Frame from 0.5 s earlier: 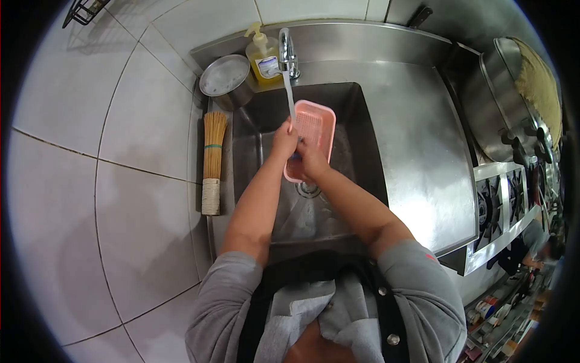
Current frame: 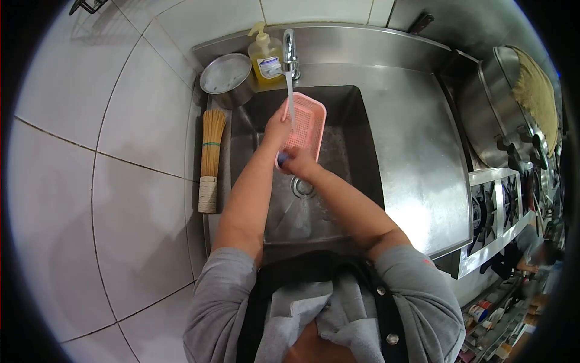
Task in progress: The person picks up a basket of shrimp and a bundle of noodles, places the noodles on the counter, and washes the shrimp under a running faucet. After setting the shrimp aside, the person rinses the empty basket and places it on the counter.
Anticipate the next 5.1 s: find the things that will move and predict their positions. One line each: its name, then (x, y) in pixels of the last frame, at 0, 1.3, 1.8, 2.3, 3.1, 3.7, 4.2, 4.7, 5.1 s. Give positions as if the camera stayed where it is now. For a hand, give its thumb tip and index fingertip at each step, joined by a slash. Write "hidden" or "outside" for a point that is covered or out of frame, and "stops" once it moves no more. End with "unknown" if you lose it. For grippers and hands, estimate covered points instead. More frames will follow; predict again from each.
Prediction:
pink plastic basket: (302, 130) (304, 166) (309, 177) (283, 145) (279, 147) (294, 151) (304, 151) (293, 159) (306, 146)
blue sponge: (284, 159) (313, 121) (321, 131) (312, 156) (290, 132) (226, 76) stops
left hand: (291, 119)/(288, 102) (303, 160)/(306, 157) (309, 162)/(317, 159) (287, 138)/(294, 133) (276, 129)/(285, 124) (277, 149)/(271, 141) (295, 133)/(289, 127) (286, 142)/(283, 131) (301, 127)/(296, 115)
right hand: (283, 163)/(280, 157) (310, 132)/(312, 122) (316, 141)/(320, 127) (310, 152)/(309, 151) (279, 136)/(285, 126) (238, 86)/(231, 75) (289, 114)/(287, 112) (288, 115)/(282, 114) (287, 105)/(284, 102)

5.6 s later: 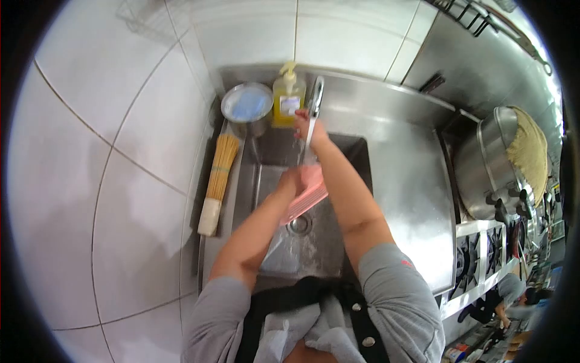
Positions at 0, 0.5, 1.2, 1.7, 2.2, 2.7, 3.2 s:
pink plastic basket: (306, 193) (293, 212) (352, 232) (375, 242) (341, 260) (370, 246) (362, 257)
left hand: (301, 181)/(302, 171) (292, 217)/(298, 199) (279, 255)/(283, 236) (292, 283)/(294, 271) (295, 274)/(300, 267) (458, 20)/(475, 4) outside
right hand: (293, 118)/(295, 116) (313, 168)/(310, 161) (371, 240)/(362, 235) (375, 247)/(369, 242) (369, 268)/(364, 264) (372, 254)/(365, 244) (381, 274)/(383, 264)

